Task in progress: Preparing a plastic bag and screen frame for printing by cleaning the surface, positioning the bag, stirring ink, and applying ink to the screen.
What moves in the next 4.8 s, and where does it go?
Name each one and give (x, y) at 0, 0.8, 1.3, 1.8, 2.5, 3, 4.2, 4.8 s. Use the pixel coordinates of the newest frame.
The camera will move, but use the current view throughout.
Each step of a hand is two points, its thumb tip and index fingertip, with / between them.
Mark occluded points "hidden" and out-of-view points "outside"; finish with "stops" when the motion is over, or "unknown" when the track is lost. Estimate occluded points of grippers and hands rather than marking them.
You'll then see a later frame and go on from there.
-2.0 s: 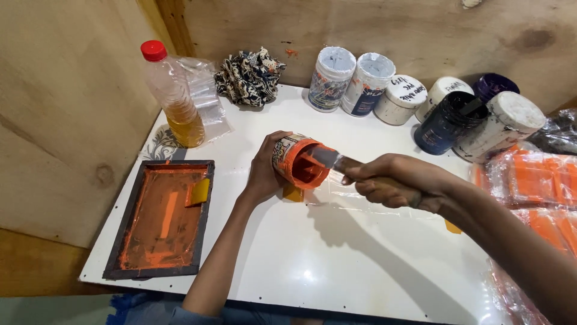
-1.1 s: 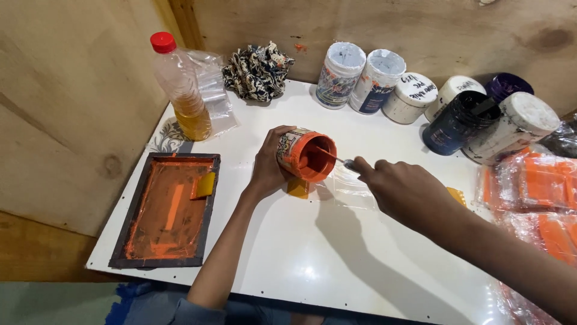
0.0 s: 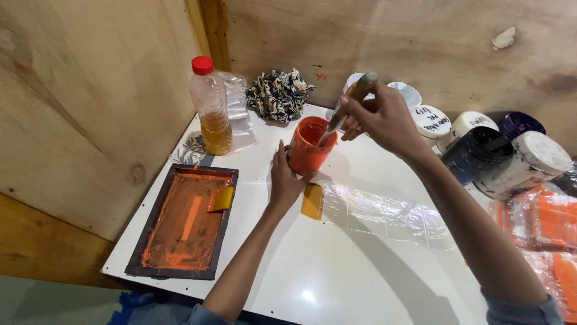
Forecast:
orange ink jar: (311, 146) (314, 109) (320, 104) stops
wooden-handled ink spatula: (343, 111) (337, 78) (339, 91) stops
black screen printing frame: (187, 220) (187, 220) (187, 220) (187, 220) (209, 221) (316, 207) (335, 210) (335, 211)
small yellow squeegee: (221, 200) (221, 200) (221, 200) (221, 200) (242, 195) (343, 187) (360, 195) (360, 194)
left hand: (316, 171)/(281, 140) (317, 169)/(313, 157) (321, 171)/(313, 172) (186, 181)/(174, 168) (179, 201)/(178, 194) (286, 192)/(282, 177) (311, 195)/(307, 183) (307, 177)/(302, 164)
right hand: (339, 104)/(346, 107) (333, 67)/(339, 69) (345, 97)/(372, 88) (256, 219)/(258, 194) (241, 232)/(249, 186) (351, 219)/(353, 184) (364, 222)/(368, 190) (373, 187)/(377, 156)

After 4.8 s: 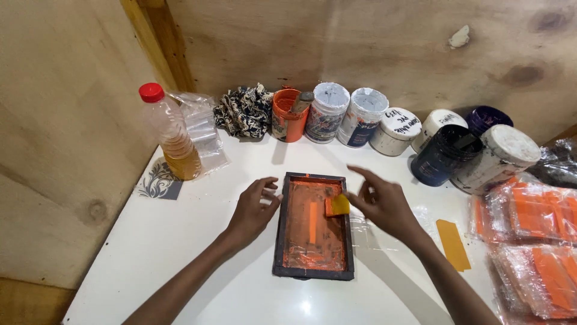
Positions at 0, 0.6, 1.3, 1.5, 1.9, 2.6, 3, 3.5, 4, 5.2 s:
orange ink jar: (289, 115) (288, 115) (294, 140) (296, 139) (300, 137) (298, 137) (299, 137) (298, 137) (300, 138) (301, 141)
wooden-handled ink spatula: (300, 104) (295, 106) (328, 112) (338, 107) (360, 98) (391, 93) (387, 100) (391, 97) (395, 97) (423, 108)
left hand: (280, 194)/(275, 180) (286, 144)/(259, 122) (300, 166)/(271, 115) (297, 166)/(269, 118) (296, 161)/(271, 119) (296, 161)/(271, 118) (296, 161)/(272, 118) (295, 160)/(272, 118) (295, 161)/(272, 118) (282, 152)/(274, 120)
right hand: (347, 197)/(348, 165) (300, 110)/(296, 96) (363, 91)/(362, 91) (387, 87)/(384, 86) (432, 84)/(424, 90) (482, 88)/(468, 97) (460, 100)/(452, 109) (461, 101)/(456, 110) (467, 102)/(460, 111) (499, 93)/(491, 107)

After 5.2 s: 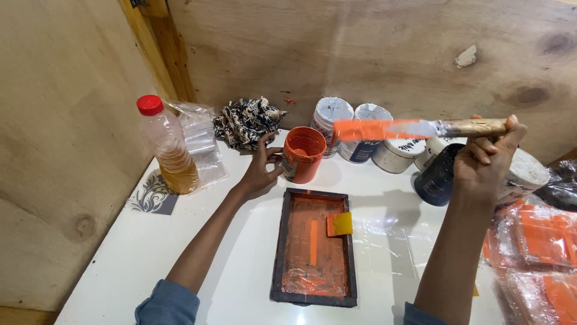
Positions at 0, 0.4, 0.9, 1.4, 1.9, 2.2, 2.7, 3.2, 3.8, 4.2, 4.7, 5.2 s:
orange ink jar: (303, 155) (303, 156) (303, 156) (302, 156) (302, 156) (302, 155) (302, 155) (302, 156) (303, 156) (303, 155) (302, 154) (288, 133)
wooden-handled ink spatula: (431, 128) (395, 156) (367, 167) (344, 175) (378, 161) (408, 155) (411, 150) (411, 147) (406, 126) (376, 128) (335, 136) (316, 117)
left hand: (284, 167)/(277, 134) (280, 168)/(275, 134) (278, 171)/(273, 133) (277, 171)/(273, 133) (279, 170)/(274, 134) (279, 170)/(274, 134) (279, 170)/(274, 134) (279, 171)/(275, 134) (279, 170)/(274, 133) (288, 172)/(276, 134) (297, 183)/(276, 134) (279, 158)/(266, 146)
right hand: (511, 116)/(503, 130) (476, 102)/(471, 118) (420, 101)/(424, 110) (371, 119)/(374, 116) (453, 103)/(455, 120) (508, 101)/(500, 123) (484, 111)/(479, 125) (483, 113)/(468, 126) (511, 116)/(491, 126) (470, 109)/(456, 125) (378, 107)/(384, 114) (335, 128)/(350, 102)

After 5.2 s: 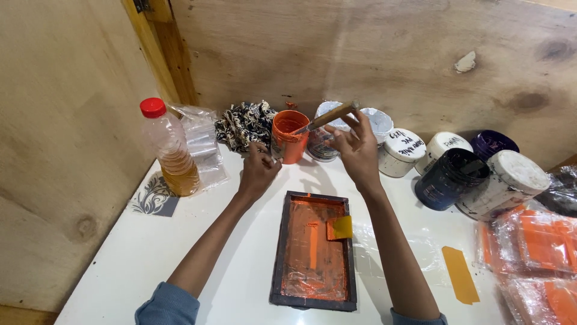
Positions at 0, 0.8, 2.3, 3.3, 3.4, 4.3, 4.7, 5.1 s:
small yellow squeegee: (340, 227) (340, 227) (310, 204) (307, 218) (307, 220) (310, 247) (310, 259) (310, 273)
left hand: (280, 162)/(267, 150) (290, 202)/(290, 187) (287, 215)/(295, 196) stops
right hand: (336, 133)/(350, 107) (349, 208)/(350, 194) (315, 208)/(311, 204) (318, 219)/(312, 220) (317, 223)/(313, 223) (317, 253)/(314, 244) (319, 267)/(315, 256) (319, 279)/(313, 268)

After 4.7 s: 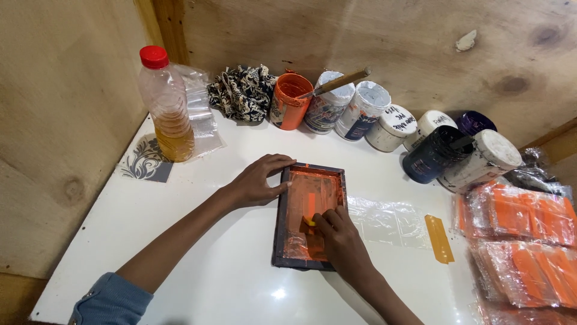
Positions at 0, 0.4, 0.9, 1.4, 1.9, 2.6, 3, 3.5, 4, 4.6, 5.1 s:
small yellow squeegee: (308, 224) (309, 237) (330, 191) (321, 184) (315, 182) (309, 185) (307, 207) (307, 242) (334, 194) stops
left hand: (291, 184)/(296, 161) (292, 185)/(296, 161) (292, 184)/(295, 163) (291, 183)/(294, 162) (292, 183)/(294, 163) (292, 183)/(295, 163) (292, 183)/(296, 160) (291, 183)/(296, 161) (284, 166)/(281, 152) (293, 188)/(279, 170) (296, 190)/(280, 178)
right hand: (317, 231)/(314, 221) (318, 242)/(313, 231) (336, 188)/(335, 172) (335, 195)/(317, 183) (324, 188)/(324, 183) (314, 190)/(312, 188) (318, 214)/(312, 207) (321, 251)/(314, 239) (355, 194)/(342, 189) (356, 198)/(345, 185) (348, 206)/(343, 181)

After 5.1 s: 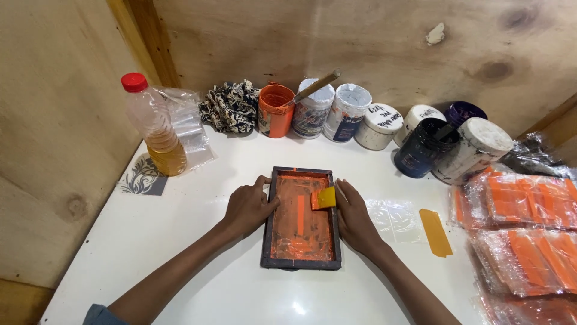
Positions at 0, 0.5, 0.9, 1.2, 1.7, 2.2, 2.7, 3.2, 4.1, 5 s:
black screen printing frame: (301, 217) (301, 217) (301, 217) (302, 217) (302, 217) (302, 217) (301, 216) (273, 188) (252, 170) (320, 213)
small yellow squeegee: (324, 199) (324, 199) (324, 199) (324, 199) (324, 199) (324, 199) (324, 196) (300, 166) (276, 144) (340, 194)
left hand: (282, 196)/(268, 187) (276, 198)/(270, 185) (277, 197)/(272, 184) (275, 196)/(271, 184) (275, 196)/(271, 185) (274, 196)/(271, 185) (275, 194)/(271, 184) (254, 173)/(248, 160) (223, 152)/(218, 144) (294, 190)/(290, 185)
right hand: (335, 208)/(330, 184) (334, 208)/(330, 185) (334, 207)/(330, 185) (334, 207)/(330, 185) (333, 207)/(330, 185) (332, 206)/(330, 185) (332, 206)/(330, 187) (333, 207)/(332, 188) (307, 239)/(292, 214) (352, 219)/(354, 197)

